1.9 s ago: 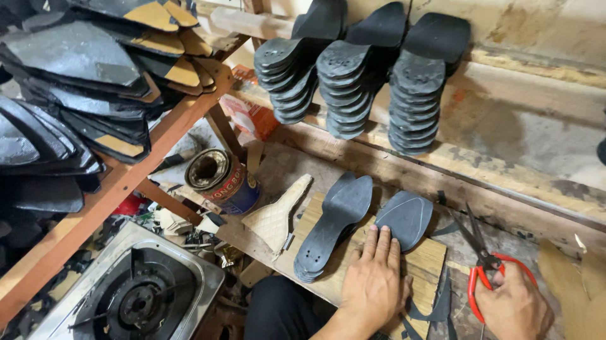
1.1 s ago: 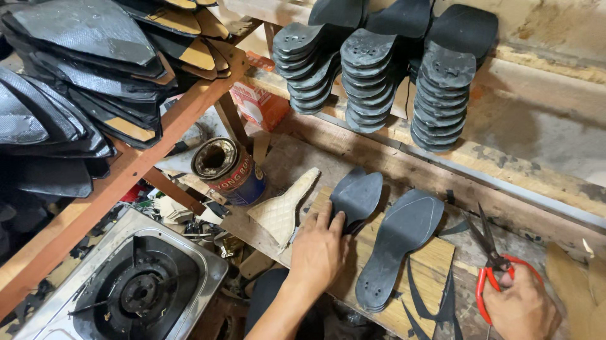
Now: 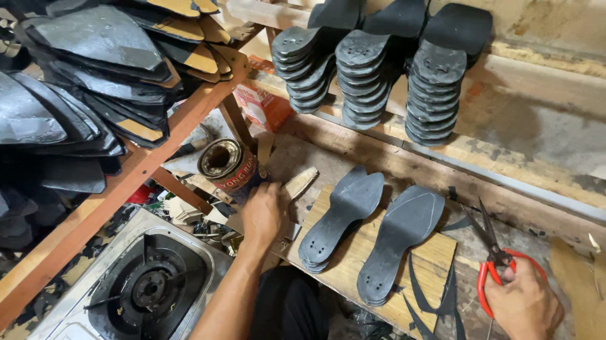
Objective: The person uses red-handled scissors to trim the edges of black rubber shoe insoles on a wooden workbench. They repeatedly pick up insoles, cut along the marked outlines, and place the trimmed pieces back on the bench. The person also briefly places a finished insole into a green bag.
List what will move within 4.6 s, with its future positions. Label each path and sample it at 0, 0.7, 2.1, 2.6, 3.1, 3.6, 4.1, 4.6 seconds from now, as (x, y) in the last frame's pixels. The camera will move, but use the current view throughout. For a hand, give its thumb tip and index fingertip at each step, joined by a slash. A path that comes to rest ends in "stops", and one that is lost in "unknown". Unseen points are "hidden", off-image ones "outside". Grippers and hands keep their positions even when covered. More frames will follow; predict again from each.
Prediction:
red-handled scissors: (500, 257) (497, 258) (496, 260) (495, 260) (499, 266) (512, 273) (502, 283) outside
cream quilted shoe-upper piece: (294, 192) (304, 192) (314, 228) stops
black rubber insole with marked outline: (396, 241) (396, 241) (396, 241) (396, 241) (408, 232) (418, 244) (370, 293) (370, 315)
left hand: (284, 198)/(279, 185) (301, 202)/(291, 192) (305, 192)/(306, 188) (370, 230)/(355, 205) (429, 268)/(419, 232) (430, 284)/(395, 221) (387, 289)/(387, 274) (385, 314)/(386, 298)
right hand: (483, 268)/(510, 260) (485, 269)/(508, 275) (485, 272)/(506, 269) (486, 272)/(506, 266) (490, 277)/(508, 269) (493, 276)/(515, 278) (474, 303)/(478, 294) outside

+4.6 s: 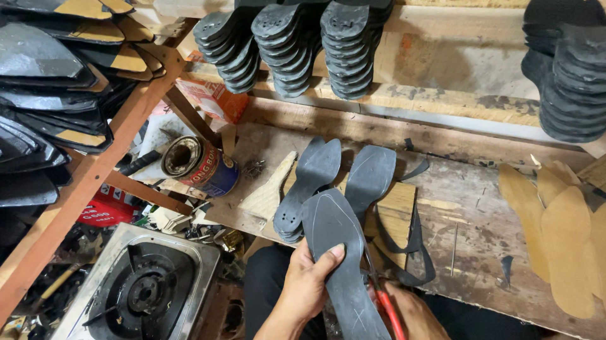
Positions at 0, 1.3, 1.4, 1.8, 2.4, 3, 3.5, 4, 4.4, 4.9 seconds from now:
red-handled scissors: (377, 288) (381, 296) (380, 296) (373, 290) (378, 287) (388, 291) (386, 293) (388, 296) (384, 294) (386, 288)
black rubber insole with marked outline: (344, 266) (345, 272) (345, 274) (343, 278) (337, 273) (341, 274) (344, 283) (343, 286) (345, 293) (344, 296)
left hand: (339, 248)/(341, 234) (345, 257)/(346, 242) (338, 250)/(335, 233) (338, 250)/(334, 231) (339, 243)/(336, 221) (349, 250)/(346, 223) (352, 262)/(351, 234) (346, 252)/(346, 228) (353, 263)/(355, 236) (357, 268)/(359, 244)
right hand: (380, 301)/(375, 280) (389, 297)/(376, 300) (388, 299)/(377, 301) (385, 303)/(378, 310) (380, 312)/(378, 307) (385, 320)/(392, 316) (383, 321)/(389, 317) (385, 326)/(395, 324) (382, 322)/(387, 319) (382, 315)/(369, 291)

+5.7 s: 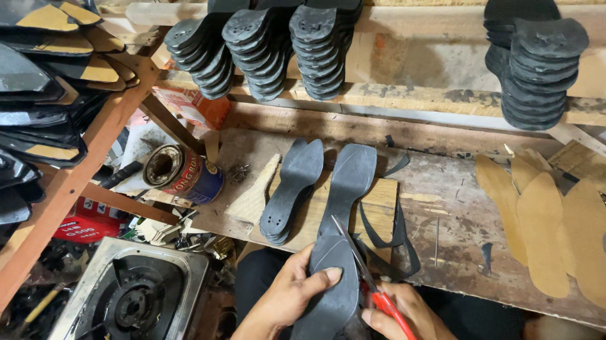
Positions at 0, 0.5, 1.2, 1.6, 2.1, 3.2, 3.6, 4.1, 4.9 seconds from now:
red-handled scissors: (370, 283) (375, 285) (398, 304) (400, 283) (378, 275) (391, 296) (388, 295) stops
black rubber insole with marked outline: (328, 302) (320, 307) (301, 319) (279, 266) (284, 234) (294, 229) (300, 234) (303, 229) (309, 236)
left hand: (338, 273)/(344, 254) (334, 281)/(343, 257) (325, 306)/(345, 283) (353, 273)/(359, 262) (338, 241)/(335, 230) (344, 254)/(339, 237) (349, 263)/(342, 243) (339, 258)/(337, 245) (345, 264)/(340, 250)
right hand: (366, 315)/(366, 304) (374, 317)/(379, 310) (412, 334)/(433, 324) (398, 315)/(402, 304) (375, 307)/(380, 303) (396, 330)/(402, 324) (389, 325)/(396, 320) (388, 329)/(403, 327) (387, 323)/(398, 322)

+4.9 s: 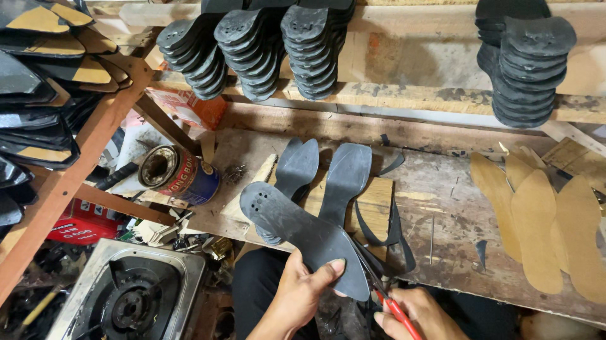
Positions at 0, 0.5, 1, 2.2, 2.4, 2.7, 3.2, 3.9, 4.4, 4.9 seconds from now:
red-handled scissors: (381, 291) (378, 283) (376, 283) (391, 271) (386, 271) (386, 272) (375, 272) (379, 276) (416, 234) (405, 241)
black rubber insole with marked outline: (303, 234) (309, 240) (311, 243) (335, 268) (314, 273) (326, 275) (329, 277) (329, 282) (322, 309) (278, 185)
left hand: (339, 261)/(334, 247) (346, 271)/(341, 249) (340, 257)/(341, 251) (292, 252)/(318, 226) (312, 263)/(306, 214) (346, 284)/(312, 232) (343, 285)/(312, 235) (338, 295)/(311, 243) (331, 309)/(330, 277) (257, 222)/(247, 217)
right hand: (381, 320)/(392, 318) (377, 315)/(376, 310) (377, 313)/(377, 303) (391, 304)/(387, 298) (380, 300)/(385, 299) (383, 300)/(389, 266) (378, 296)/(385, 258) (389, 293)/(396, 274) (405, 250)/(420, 246) (399, 255)/(417, 253)

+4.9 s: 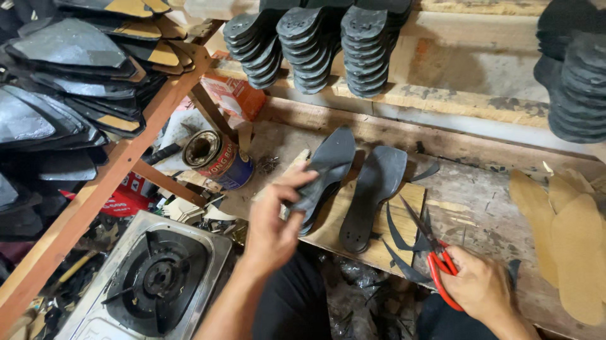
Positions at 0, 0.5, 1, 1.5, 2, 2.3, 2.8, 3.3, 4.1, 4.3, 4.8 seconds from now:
red-handled scissors: (436, 246) (464, 245) (463, 244) (457, 241) (409, 260) (395, 275) (398, 278) (406, 275) (415, 290) (436, 276) (492, 224)
black rubber insole with marked outline: (320, 175) (394, 199) (408, 216) stops
black pointed rubber insole: (332, 172) (332, 172) (332, 172) (312, 171) (333, 278) (328, 296) (328, 297) (327, 298) (330, 306) (330, 305) (430, 199)
left hand: (300, 206)/(294, 198) (373, 245)/(376, 237) (330, 220)/(327, 196) (287, 185)/(280, 178) (334, 251)/(337, 245) (346, 277)/(345, 271) (349, 277)/(352, 268) (349, 277)/(352, 272) (356, 286)/(357, 282) (358, 281)/(354, 276) (399, 250)/(403, 244)
right hand: (428, 260)/(446, 260) (448, 259)/(457, 255) (448, 258)/(456, 258) (442, 254)/(455, 260) (418, 281)/(416, 247) (413, 301)/(409, 261) (425, 302)/(421, 271) (427, 303)/(427, 268) (439, 313)/(435, 288) (432, 285)/(448, 275) (473, 238)/(480, 240)

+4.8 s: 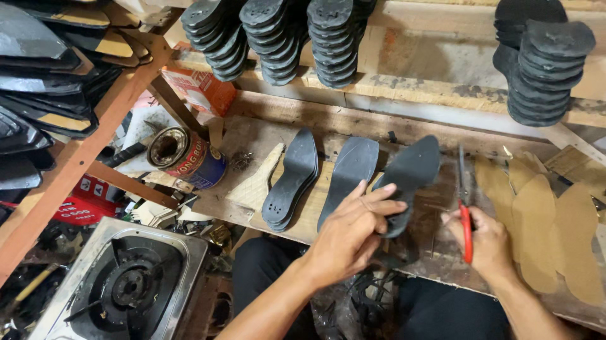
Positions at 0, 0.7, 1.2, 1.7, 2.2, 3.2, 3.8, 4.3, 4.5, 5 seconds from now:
red-handled scissors: (464, 206) (461, 202) (433, 213) (377, 251) (372, 257) (381, 241) (386, 222) (441, 193) (440, 192) (433, 192)
black pointed rubber insole: (405, 182) (383, 198) stops
black pointed rubber insole: (292, 177) (294, 169) (267, 168) (302, 270) (300, 283) (328, 297) (347, 254) (386, 207) (384, 206) (376, 199)
left hand: (376, 236)/(380, 230) (293, 214)/(284, 190) (242, 179)/(238, 173) (324, 253)/(323, 248) (326, 273)/(329, 262) (328, 311)/(328, 288) (365, 331)/(367, 312) (346, 260)/(366, 240) (313, 242)/(322, 217) (273, 205)/(267, 192)
right hand: (447, 221)/(453, 221) (447, 218)/(452, 221) (423, 229)/(434, 223) (395, 277)/(384, 236) (400, 288)/(386, 239) (375, 276)/(387, 283) (372, 254)/(368, 249) (408, 218)/(415, 206) (407, 215)/(415, 203) (409, 214)/(409, 206)

